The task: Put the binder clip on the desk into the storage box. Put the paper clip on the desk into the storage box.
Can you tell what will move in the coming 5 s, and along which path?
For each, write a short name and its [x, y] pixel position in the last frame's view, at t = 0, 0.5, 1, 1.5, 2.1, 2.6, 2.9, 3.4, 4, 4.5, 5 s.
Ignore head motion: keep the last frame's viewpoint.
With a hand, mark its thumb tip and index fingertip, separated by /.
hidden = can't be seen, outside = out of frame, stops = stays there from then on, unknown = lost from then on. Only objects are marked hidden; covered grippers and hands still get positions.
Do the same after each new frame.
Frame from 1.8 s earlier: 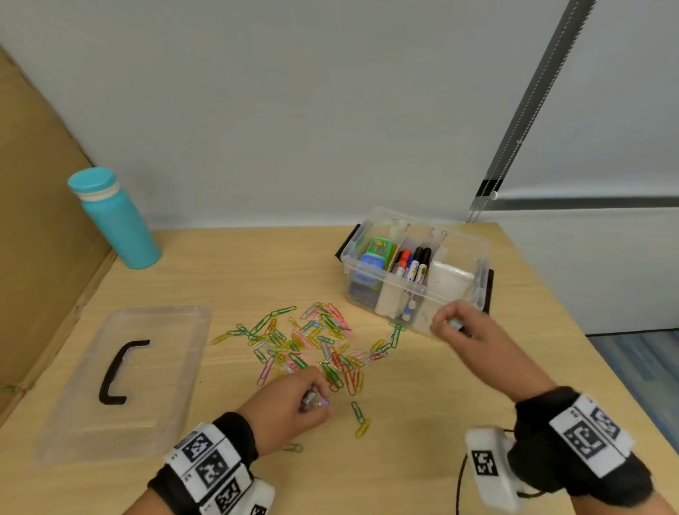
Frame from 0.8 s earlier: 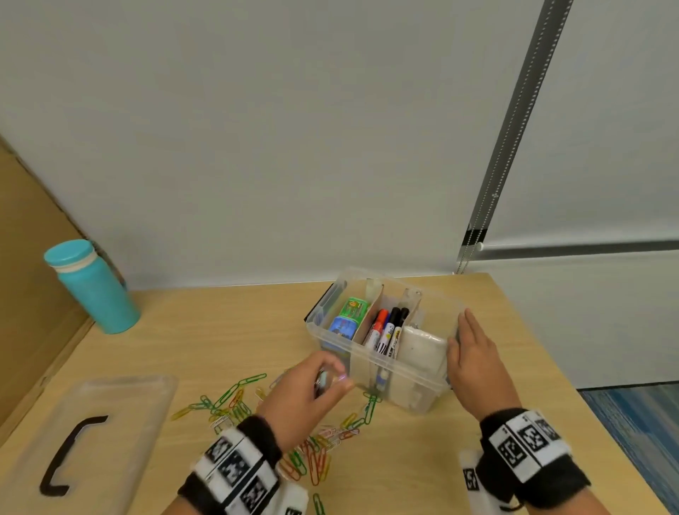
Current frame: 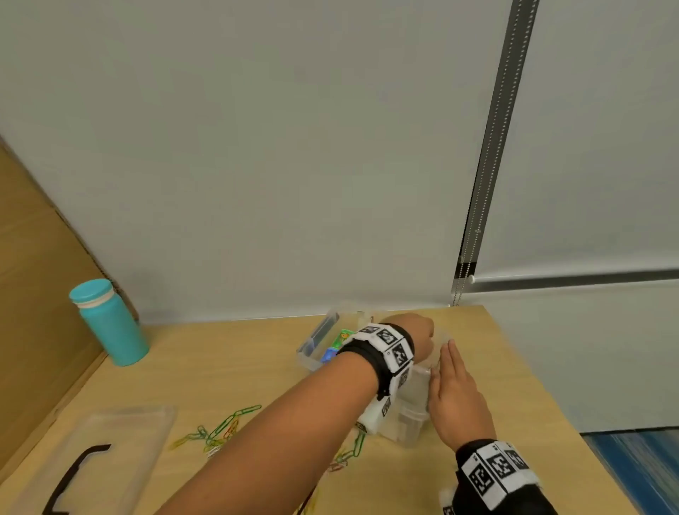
pile of colored paper clips: [228, 430] [228, 430] [228, 430] [166, 468] [209, 470] [227, 475] [239, 478] [266, 482] [288, 491] stops
tangled bunch of mixed paper clips: hidden hidden hidden hidden hidden hidden hidden hidden [335, 441] [411, 374] hidden
left hand: [426, 340]/[425, 335] [237, 464]/[243, 450] outside [220, 463]/[219, 424] [235, 423]/[257, 389] [237, 510]/[246, 438] [241, 512]/[269, 456] [248, 478]/[262, 466] [250, 451]/[254, 442] [257, 453]/[259, 446] [253, 459]/[255, 452]
right hand: [433, 369]/[443, 343] [379, 410]/[375, 395] [322, 468]/[336, 433] outside/[330, 463] [280, 422]/[272, 397] [288, 508]/[301, 434] [287, 492]/[284, 458] [301, 471]/[298, 471] [326, 434]/[324, 435] [415, 372]/[412, 373] [395, 367]/[385, 375]

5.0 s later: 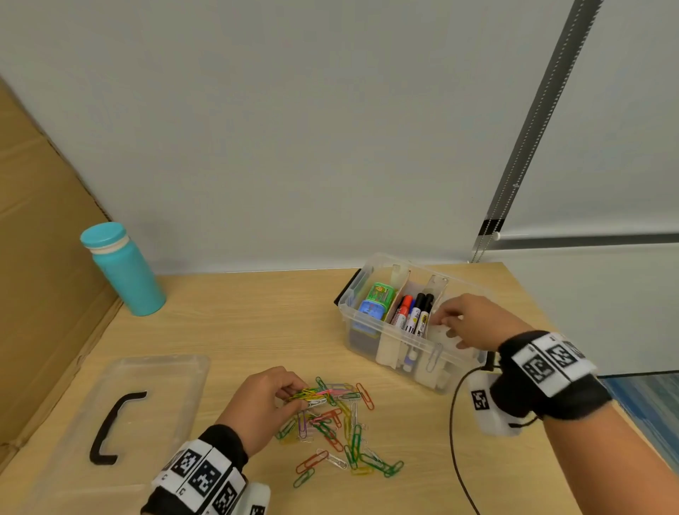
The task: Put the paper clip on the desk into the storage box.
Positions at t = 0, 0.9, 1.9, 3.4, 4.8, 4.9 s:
clear plastic storage box: [412, 323] [363, 315] stops
pile of colored paper clips: [337, 432] [337, 432] [337, 432] [326, 421] [322, 427] [322, 427]
bunch of mostly yellow paper clips: [309, 396] [306, 392] [379, 302] hidden hidden hidden
bunch of green and white paper clips: hidden hidden hidden hidden [364, 394] [369, 378]
left hand: [308, 404]/[313, 398] [307, 403]/[313, 399] [375, 313]/[381, 300] [281, 415]/[295, 376] [292, 406]/[295, 395] [290, 403]/[293, 393]
right hand: [443, 318]/[432, 326] [423, 313]/[432, 295] [421, 334]/[423, 305] [340, 467]/[356, 400] [367, 396]/[364, 388] [378, 371]/[375, 362]

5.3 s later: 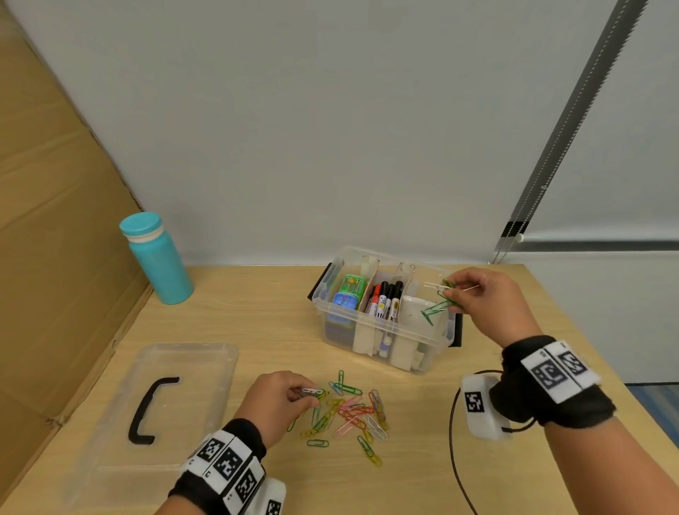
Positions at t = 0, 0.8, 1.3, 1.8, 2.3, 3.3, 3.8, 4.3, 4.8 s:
small bunch of mixed paper clips: [312, 392] [410, 306] hidden hidden hidden hidden hidden hidden hidden
bunch of mostly red paper clips: hidden hidden hidden hidden hidden [322, 375] [322, 383] [405, 305] hidden
left hand: [320, 401]/[323, 392] [413, 311]/[414, 298] [432, 310]/[425, 311] [338, 447]/[338, 366] [342, 417]/[351, 393] [319, 389]/[323, 376] [319, 397]/[325, 385] [399, 308]/[401, 295] [417, 316]/[424, 308]
right hand: [447, 293]/[444, 285] [446, 331]/[445, 306] [448, 332]/[444, 311] [357, 453]/[371, 378] [360, 408]/[351, 396] [422, 336]/[417, 328] [418, 313]/[407, 317] [444, 347]/[440, 316] [446, 347]/[445, 313]

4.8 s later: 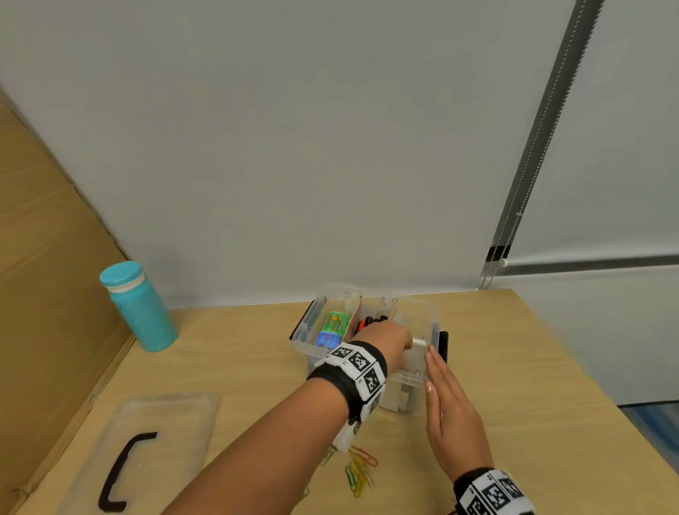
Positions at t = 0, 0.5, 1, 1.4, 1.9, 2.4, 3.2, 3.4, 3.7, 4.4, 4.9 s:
bunch of green and yellow paper clips: hidden hidden [303, 476] [300, 473] [257, 456] [259, 457] [262, 460] hidden hidden hidden hidden
bunch of orange and green paper clips: hidden hidden hidden [367, 435] hidden hidden hidden hidden hidden [398, 459] hidden
left hand: [398, 353]/[406, 343] [307, 459]/[296, 431] [299, 476]/[303, 467] [298, 475]/[302, 464] [258, 444]/[262, 438] [299, 494]/[280, 486] [261, 439]/[266, 442] [291, 451]/[289, 469] [316, 487]/[295, 479] [305, 487]/[302, 489] [311, 498]/[298, 486]
right hand: [427, 386]/[424, 350] [356, 453]/[365, 425] [359, 451]/[352, 441] [370, 445]/[361, 437] [365, 448]/[368, 458] [368, 453]/[363, 446] [361, 436]/[357, 444] [348, 450]/[348, 442] [348, 448]/[348, 446] [389, 437]/[377, 447] [356, 461]/[363, 465]

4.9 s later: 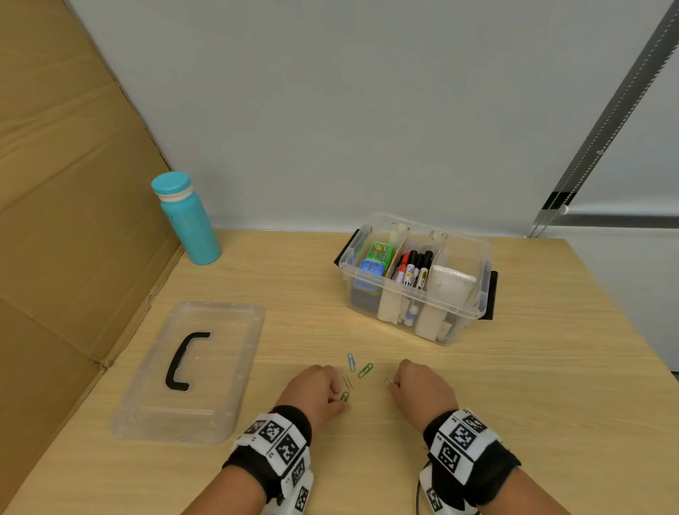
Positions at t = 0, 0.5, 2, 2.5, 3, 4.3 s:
bunch of green and yellow paper clips: hidden [322, 375] [336, 363] [282, 356] [305, 346] hidden
left hand: [351, 401]/[339, 391] [331, 365]/[339, 362] [337, 366]/[335, 374] [279, 355]/[283, 365] [304, 344]/[304, 354] [400, 298]/[400, 299]
right hand: [393, 378]/[398, 382] [394, 378]/[395, 379] [401, 345]/[391, 353] [354, 358]/[356, 356] [420, 303]/[423, 310] [479, 294]/[481, 267]

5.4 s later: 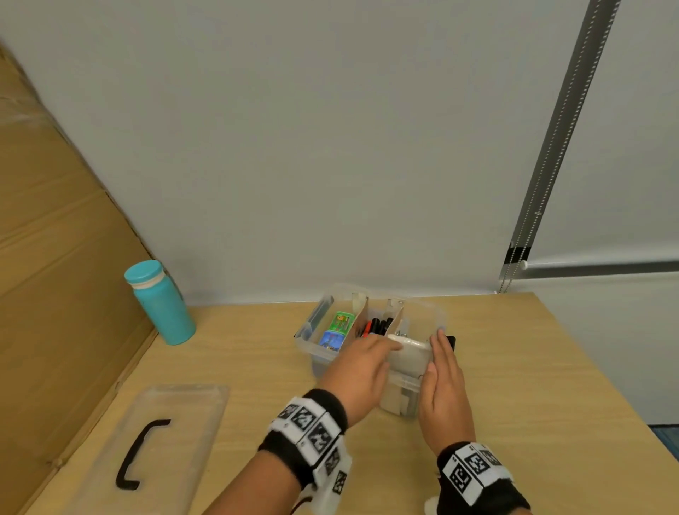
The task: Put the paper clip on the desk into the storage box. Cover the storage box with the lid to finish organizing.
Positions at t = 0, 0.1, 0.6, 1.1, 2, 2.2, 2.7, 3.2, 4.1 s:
clear plastic storage box: [373, 353] [373, 353] [373, 353] [373, 353] [373, 353] [373, 353] [373, 353] [373, 353] [354, 370]
clear lid with black handle: [146, 457] [146, 457] [151, 462] [160, 461] [217, 401] [271, 364] [375, 326] [364, 343] [355, 341]
left hand: [391, 359]/[407, 338] [352, 365]/[364, 339] [142, 439]/[142, 408] [135, 448]/[117, 426] [187, 376]/[199, 337] [209, 354]/[205, 313] [317, 298]/[310, 281] [314, 325]/[308, 316] [324, 336]/[278, 322]
right hand: [431, 367]/[432, 334] [433, 367]/[434, 335] [377, 381]/[378, 345] [199, 439]/[218, 399] [242, 344]/[258, 327] [338, 323]/[340, 319] [412, 332]/[453, 311] [400, 337]/[435, 311] [377, 334]/[419, 304]

